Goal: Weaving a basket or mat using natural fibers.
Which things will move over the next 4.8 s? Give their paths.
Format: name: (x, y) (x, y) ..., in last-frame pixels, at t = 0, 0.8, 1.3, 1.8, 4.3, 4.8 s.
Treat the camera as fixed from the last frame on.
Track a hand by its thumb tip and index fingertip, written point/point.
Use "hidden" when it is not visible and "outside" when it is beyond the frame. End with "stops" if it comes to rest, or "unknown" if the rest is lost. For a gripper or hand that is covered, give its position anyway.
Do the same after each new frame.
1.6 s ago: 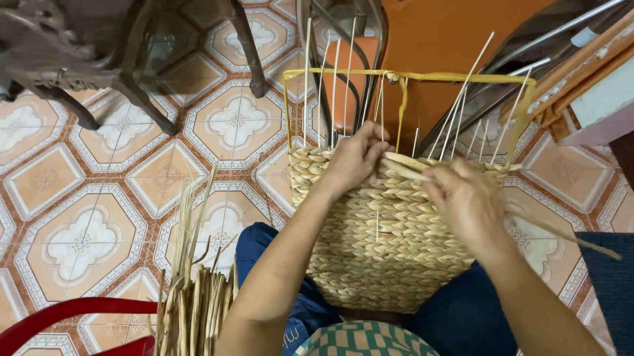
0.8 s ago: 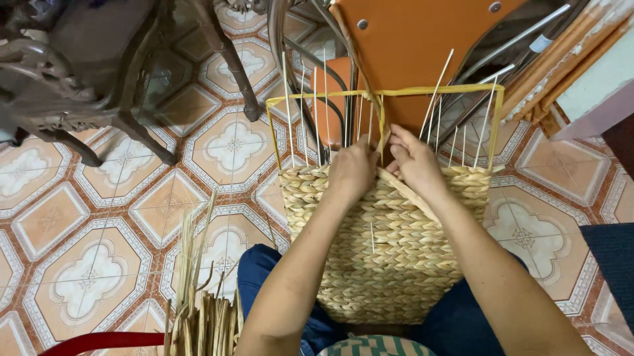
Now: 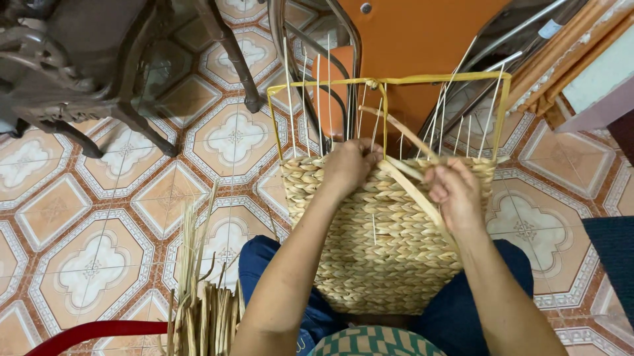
bundle of thin pale sticks: (188, 257) (188, 257) (188, 257) (188, 257) (198, 252) (173, 250)
shorter dried fiber strand: (411, 136) (442, 171) (413, 198) (450, 222) hidden hidden
long dried fiber strand: (418, 198) (526, 186) (490, 92) (521, 210) hidden hidden
left hand: (382, 155)/(380, 155) (390, 165)/(387, 155) (396, 149)/(390, 147) (405, 148)/(409, 144) (206, 283)/(196, 286) (187, 280)/(185, 278)
right hand: (440, 164)/(434, 163) (455, 167)/(447, 155) (401, 162)/(402, 160) (439, 164)/(453, 163) unknown

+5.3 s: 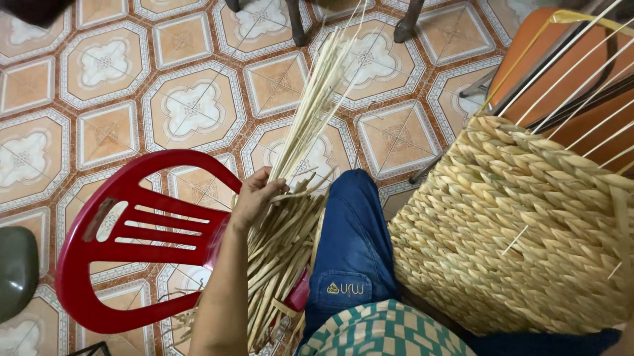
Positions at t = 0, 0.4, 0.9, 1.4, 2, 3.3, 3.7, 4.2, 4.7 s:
woven fiber panel on yellow frame: (530, 213) (545, 227) (545, 227) (545, 227) (545, 227) (528, 228) (526, 228) (515, 227) (512, 225)
bundle of thin pale sticks: (302, 129) (326, 143) (327, 145) (293, 139) (301, 150) stops
long thin white stick: hidden (356, 155) (359, 176) (621, 173) (529, 211) outside outside outside outside
shorter dried fiber strand: hidden (633, 251) (633, 251) (633, 251) (633, 251) (633, 273) (589, 283) (622, 252) outside
left hand: (282, 181)/(282, 180) (292, 202)/(293, 199) (290, 204)/(293, 198) (273, 185)/(274, 184) (479, 232)/(486, 197) (608, 204)/(611, 197) (632, 179)/outside outside/(626, 173) (631, 191)/(615, 184)
right hand: (620, 242)/(617, 236) (436, 177)/(440, 146) (438, 140)/(429, 140) outside outside outside (601, 193)/(603, 193) (611, 237)/(605, 229) outside

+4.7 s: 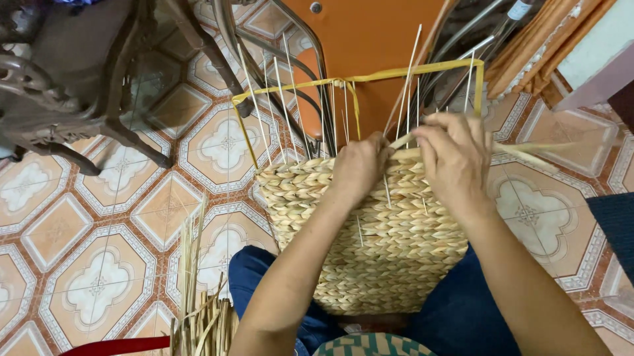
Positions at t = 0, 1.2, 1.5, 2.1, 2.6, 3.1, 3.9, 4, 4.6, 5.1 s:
long thin white stick: (401, 99) (373, 95) stops
shorter dried fiber strand: (475, 141) (448, 158) (441, 154) (436, 158) (425, 177) (441, 178) (467, 112) (465, 111) (454, 155) (450, 144)
long dried fiber strand: (495, 149) (477, 200) (485, 210) (500, 74) (532, 112) (542, 176) (524, 163) (529, 193) (494, 202) (472, 197)
left hand: (393, 154)/(385, 154) (389, 151)/(390, 145) (396, 145)/(394, 147) (401, 156)/(387, 154) (392, 153)/(396, 144) (404, 153)/(393, 137) (409, 149)/(400, 146) (413, 148)/(410, 150) (418, 146)/(424, 154) (348, 226)/(352, 209)
right hand: (418, 139)/(418, 132) (426, 164)/(443, 173) (433, 161)/(448, 155) (417, 153)/(420, 151) (422, 160)/(426, 139) (447, 159)/(467, 157) (424, 150)/(421, 141) (423, 147)/(420, 139) (447, 161)/(467, 160) (459, 143)/(467, 146)

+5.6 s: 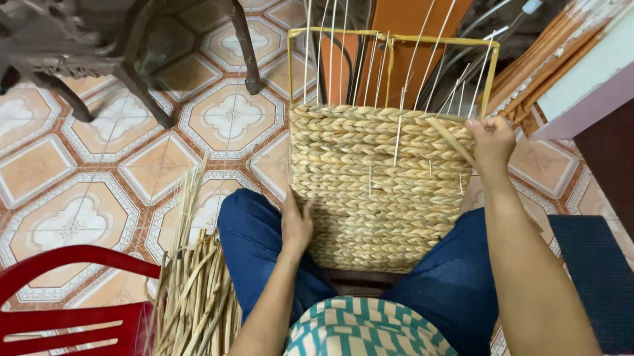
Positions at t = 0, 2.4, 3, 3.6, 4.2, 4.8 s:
woven fiber panel on yellow frame: (381, 170) hidden (380, 169) (398, 152) (385, 165) (387, 157)
shorter dried fiber strand: (461, 121) hidden (456, 140) (488, 127) (488, 127) hidden
long dried fiber strand: (471, 161) (471, 161) (471, 161) (471, 161) (488, 177) (493, 175)
thick dried fiber strand: hidden hidden (151, 144) (375, 165) (444, 162) (515, 158)
left hand: (310, 205)/(287, 185) (184, 250)/(176, 256) (159, 148)/(162, 146) (459, 150)/(465, 143) (432, 133)/(432, 125) (430, 136)/(428, 132)

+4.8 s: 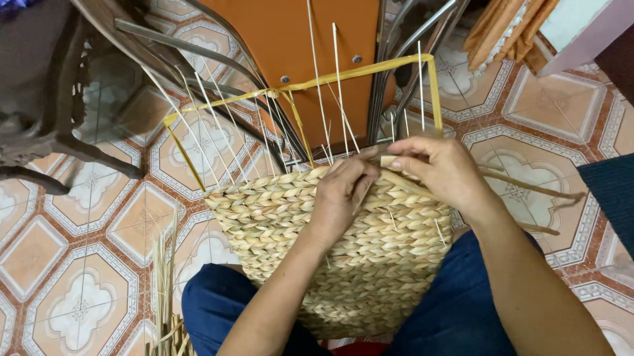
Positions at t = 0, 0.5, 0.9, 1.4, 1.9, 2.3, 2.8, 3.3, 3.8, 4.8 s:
shorter dried fiber strand: hidden hidden hidden hidden (420, 174) (424, 179) (422, 107) (447, 122) (434, 163) (439, 171)
long dried fiber strand: (466, 210) (469, 205) (477, 126) (511, 117) (496, 163) (495, 162) (491, 86) (521, 139) (502, 192) (499, 220)
thick dried fiber strand: (490, 174) (511, 168) (516, 193) (519, 244) (488, 221) (512, 205) (512, 157) (481, 220) (475, 222) (523, 77)
left hand: (377, 176)/(372, 173) (380, 153)/(377, 148) (397, 169)/(387, 166) (390, 160)/(387, 163) (380, 157)/(379, 153) (390, 151)/(391, 152) (396, 160)/(384, 164) (403, 152)/(405, 156) (419, 152)/(420, 152) (416, 156)/(407, 154)
right hand: (396, 163)/(395, 153) (406, 191)/(416, 178) (412, 165)/(410, 154) (406, 167)/(407, 157) (436, 168)/(452, 158) (433, 187)/(435, 173) (419, 170)/(418, 158) (418, 171)/(416, 163) (442, 165)/(445, 155) (435, 150)/(433, 144)

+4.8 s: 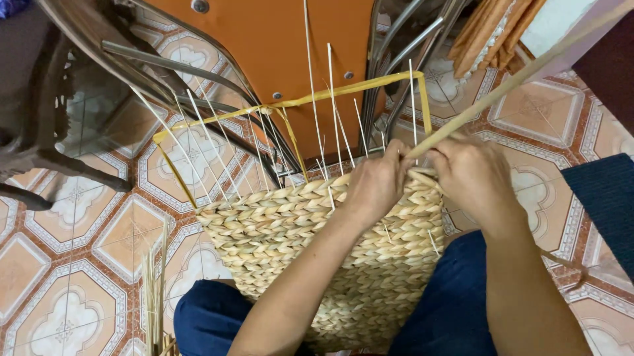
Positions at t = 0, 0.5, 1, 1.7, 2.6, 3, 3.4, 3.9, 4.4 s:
long dried fiber strand: (495, 222) (483, 239) (492, 240) (535, 137) (345, 3) (324, 29) (349, 60) (502, 143) (567, 134)
thick dried fiber strand: (515, 80) (509, 123) (497, 165) (470, 181) (481, 197) (490, 191) (490, 191) (490, 191) (497, 192)
left hand: (410, 160)/(402, 158) (405, 157)/(405, 158) (407, 151)/(403, 147) (437, 173)/(426, 165) (412, 157)/(407, 162) (419, 154)/(417, 153) (419, 157)/(419, 152) (418, 160)/(418, 152) (440, 165)/(445, 140)
right hand: (430, 154)/(427, 148) (439, 158)/(443, 139) (454, 167)/(468, 158) (461, 166)/(467, 157) (423, 148)/(411, 131) (438, 131)/(427, 116) (452, 120)/(444, 114) (548, 118)/(531, 115) outside/(603, 125)

